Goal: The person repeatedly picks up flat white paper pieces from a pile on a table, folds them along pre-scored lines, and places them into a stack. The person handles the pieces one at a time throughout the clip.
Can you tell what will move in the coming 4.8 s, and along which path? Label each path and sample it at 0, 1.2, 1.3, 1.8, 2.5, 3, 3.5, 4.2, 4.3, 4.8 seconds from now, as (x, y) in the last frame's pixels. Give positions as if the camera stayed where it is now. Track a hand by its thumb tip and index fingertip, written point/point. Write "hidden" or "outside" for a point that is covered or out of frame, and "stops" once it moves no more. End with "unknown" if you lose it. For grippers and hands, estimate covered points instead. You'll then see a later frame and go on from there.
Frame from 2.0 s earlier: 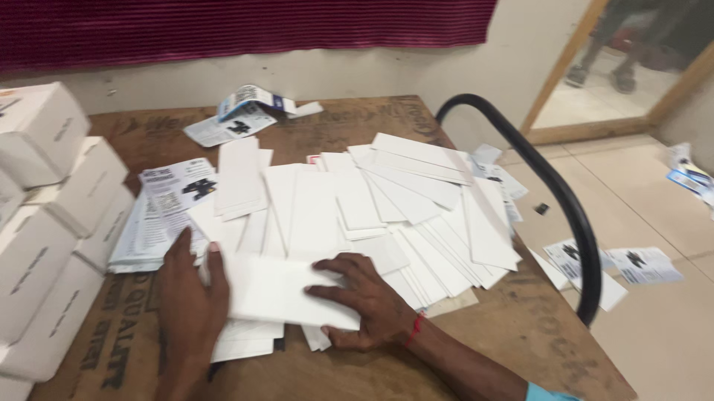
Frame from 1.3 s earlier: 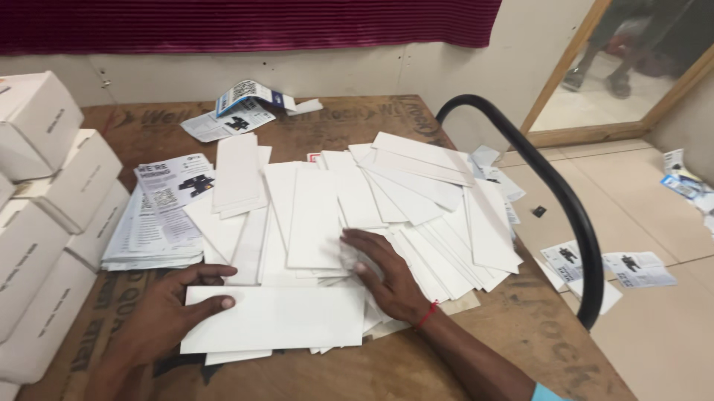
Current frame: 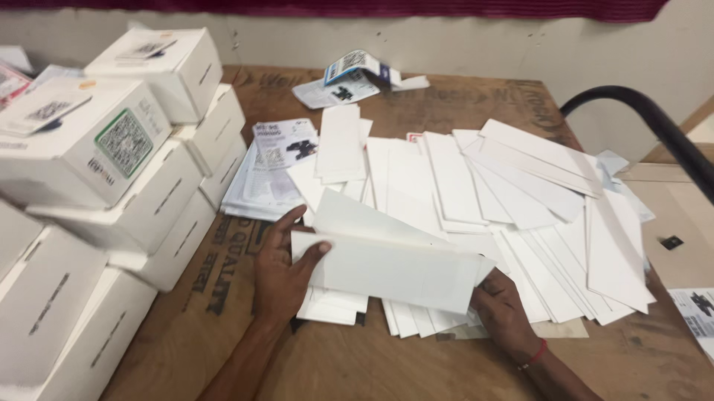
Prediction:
stack of white paper strips: (385, 273) (381, 317) (383, 324) (373, 343) (369, 348) (350, 345) (361, 342) (368, 340) (368, 340) (369, 352)
left hand: (327, 246)/(306, 208) (325, 319)/(323, 308) (327, 323)/(327, 311) (308, 343)/(310, 337) (290, 345)/(263, 312) (274, 351)/(277, 320) (275, 348)/(282, 323) (288, 343)/(286, 315) (287, 347)/(276, 306) (270, 352)/(284, 323)
right hand: (469, 290)/(456, 267) (462, 264)/(443, 256) (430, 252)/(431, 228) (414, 295)/(398, 258) (450, 319)/(431, 288) (422, 347)/(406, 329) (379, 295)/(376, 233) (443, 305)/(429, 286) (438, 311)/(423, 293) (445, 273)/(430, 259)

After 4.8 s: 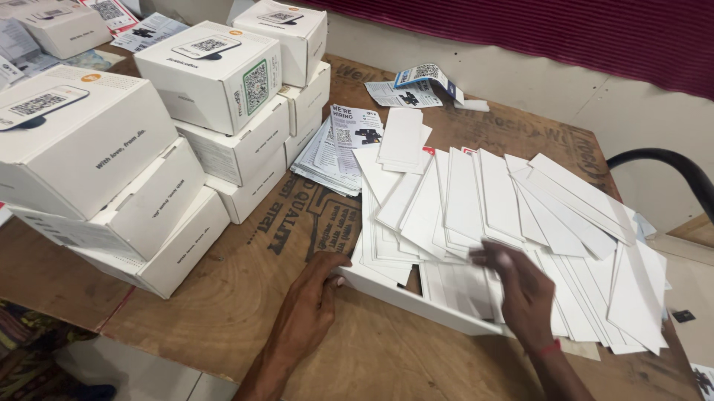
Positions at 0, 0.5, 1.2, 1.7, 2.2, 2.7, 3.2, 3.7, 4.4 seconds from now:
right hand: (500, 259)/(483, 246) (448, 255)/(448, 238) (486, 288)/(484, 267) (492, 296)/(466, 293) (452, 245)/(475, 212) (447, 270)/(446, 246) (478, 266)/(479, 255) (487, 279)/(479, 263) (462, 275)/(473, 239)

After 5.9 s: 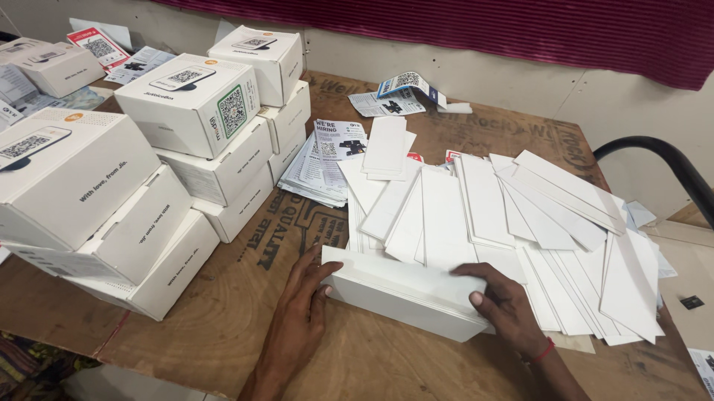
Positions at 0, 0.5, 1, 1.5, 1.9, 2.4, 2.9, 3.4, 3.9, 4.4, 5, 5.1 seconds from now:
white paper strip: hidden hidden hidden (447, 217) (447, 217) (447, 217) (446, 223) (439, 235) (411, 268) hidden hidden hidden
left hand: (324, 289)/(339, 265) (330, 291)/(338, 267) (331, 289)/(339, 265) stops
right hand: (469, 294)/(455, 271) (474, 279)/(448, 273) (465, 275)/(461, 251) (487, 287)/(485, 279) (473, 296)/(451, 260) (474, 285)/(436, 292) (451, 283)/(447, 255) (506, 267)/(503, 248) (476, 295)/(458, 268) (467, 298)/(450, 290) (452, 312)/(436, 298) (449, 324)/(437, 300)

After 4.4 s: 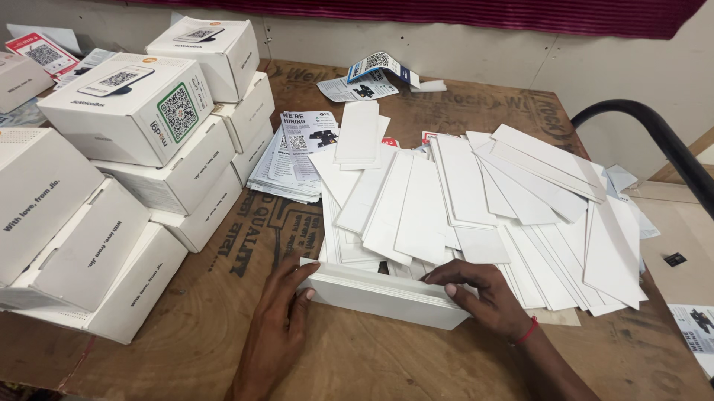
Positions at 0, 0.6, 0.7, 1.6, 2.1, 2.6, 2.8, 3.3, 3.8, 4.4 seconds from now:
stack of white paper strips: (384, 299) (381, 303) (383, 301) (382, 297) (383, 282) (387, 286) (390, 286) (438, 298) (284, 261) (217, 263)
left hand: (306, 291)/(315, 266) (311, 295)/(313, 266) (309, 294)/(312, 266) (434, 294)/(423, 278) (428, 343)/(411, 238) (420, 359)/(412, 261) (417, 354)/(414, 270) (434, 372)/(392, 266) (302, 293)/(256, 239) (254, 272)/(218, 240)
right hand: (446, 288)/(429, 281) (431, 306)/(415, 292) (429, 318)/(416, 294) (402, 356)/(386, 310) (385, 379)/(377, 287) (374, 381)/(370, 297) (377, 382)/(371, 295) (401, 377)/(386, 309) (403, 323)/(384, 274) (396, 325)/(377, 287)

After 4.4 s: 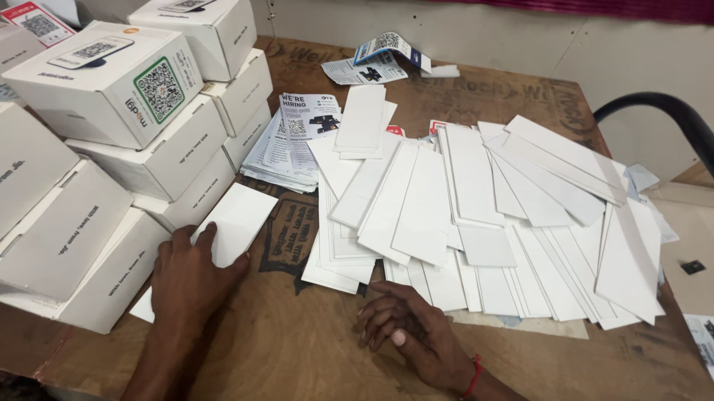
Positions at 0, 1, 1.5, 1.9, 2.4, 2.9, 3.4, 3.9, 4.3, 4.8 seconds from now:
small bunch of white paper strips: (360, 120) (360, 120) (360, 120) (376, 115) (379, 122) (416, 232) (399, 274) (405, 283) (404, 286) (378, 274)
left hand: (246, 260)/(210, 225) (247, 251)/(223, 227) (282, 237)/(246, 212) (358, 164)/(373, 122) (360, 142)/(368, 118) (325, 238)/(333, 227) (330, 255)/(334, 244) (345, 273)/(338, 258) (346, 275)/(341, 262) (309, 240)/(304, 230)
right hand: (390, 327)/(373, 285) (387, 323)/(371, 286) (389, 319)/(371, 284) (399, 313)/(379, 282) (412, 298)/(387, 275) (490, 239)/(515, 209) (488, 239)/(473, 263) (490, 255)/(486, 256) (483, 254)/(484, 227) (424, 276)/(462, 220)

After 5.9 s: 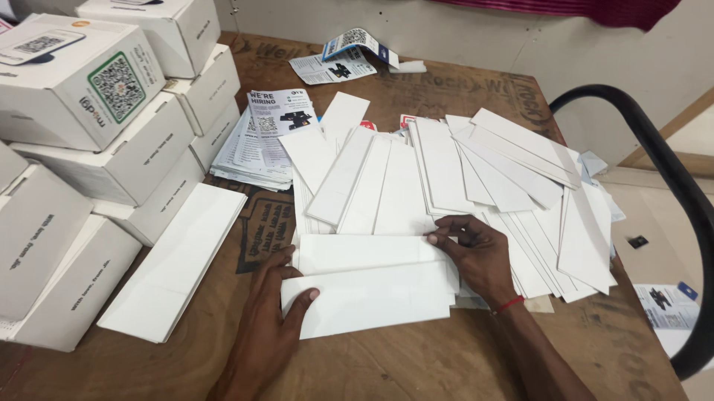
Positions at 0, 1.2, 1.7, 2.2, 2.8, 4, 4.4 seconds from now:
small bunch of white paper strips: (368, 295) (386, 315) (389, 316) (386, 310) (388, 310) (379, 302) (356, 302)
left hand: (315, 288)/(294, 248) (320, 313)/(318, 295) (329, 313)/(323, 294) (325, 312)/(319, 294) (328, 319)/(331, 293) (314, 307)/(311, 273) (277, 281)/(288, 285)
right hand: (434, 239)/(438, 226) (415, 305)/(411, 246) (413, 293)/(421, 251) (434, 272)/(420, 297) (419, 295)/(418, 264) (427, 301)/(411, 278) (406, 293)/(400, 286)

